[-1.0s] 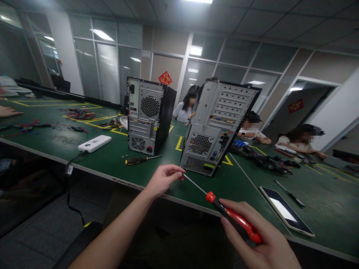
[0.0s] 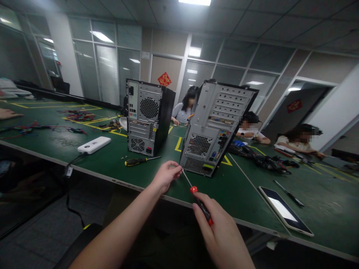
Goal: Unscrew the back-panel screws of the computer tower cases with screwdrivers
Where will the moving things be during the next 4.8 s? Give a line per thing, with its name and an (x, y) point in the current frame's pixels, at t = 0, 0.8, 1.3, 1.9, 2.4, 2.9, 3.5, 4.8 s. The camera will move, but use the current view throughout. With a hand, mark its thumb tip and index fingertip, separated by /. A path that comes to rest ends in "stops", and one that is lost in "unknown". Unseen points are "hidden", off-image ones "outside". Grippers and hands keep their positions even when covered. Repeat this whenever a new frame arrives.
red and black screwdriver: (197, 197) (186, 196) stops
left hand: (183, 167)/(179, 166) (184, 173)/(181, 165) stops
right hand: (196, 204)/(191, 194) (183, 203)/(181, 192) (182, 201)/(182, 191) (182, 200)/(181, 190) (182, 199)/(181, 190) (181, 197)/(181, 189) (177, 198)/(183, 193) (182, 205)/(179, 198)

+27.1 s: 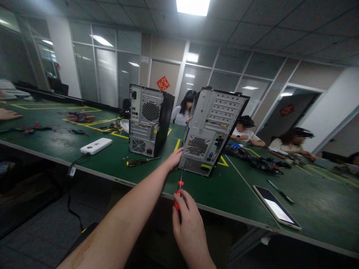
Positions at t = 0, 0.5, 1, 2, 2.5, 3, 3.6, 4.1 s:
red and black screwdriver: (180, 188) (180, 188) (180, 188) (181, 191) (183, 183) (182, 180) (182, 186) (182, 187)
right hand: (178, 208)/(173, 195) (178, 207)/(171, 195) (177, 207)/(172, 195) (178, 202)/(178, 192) (181, 196)/(181, 188) (178, 191)/(181, 184) (179, 191)/(182, 191) (180, 191)/(183, 194)

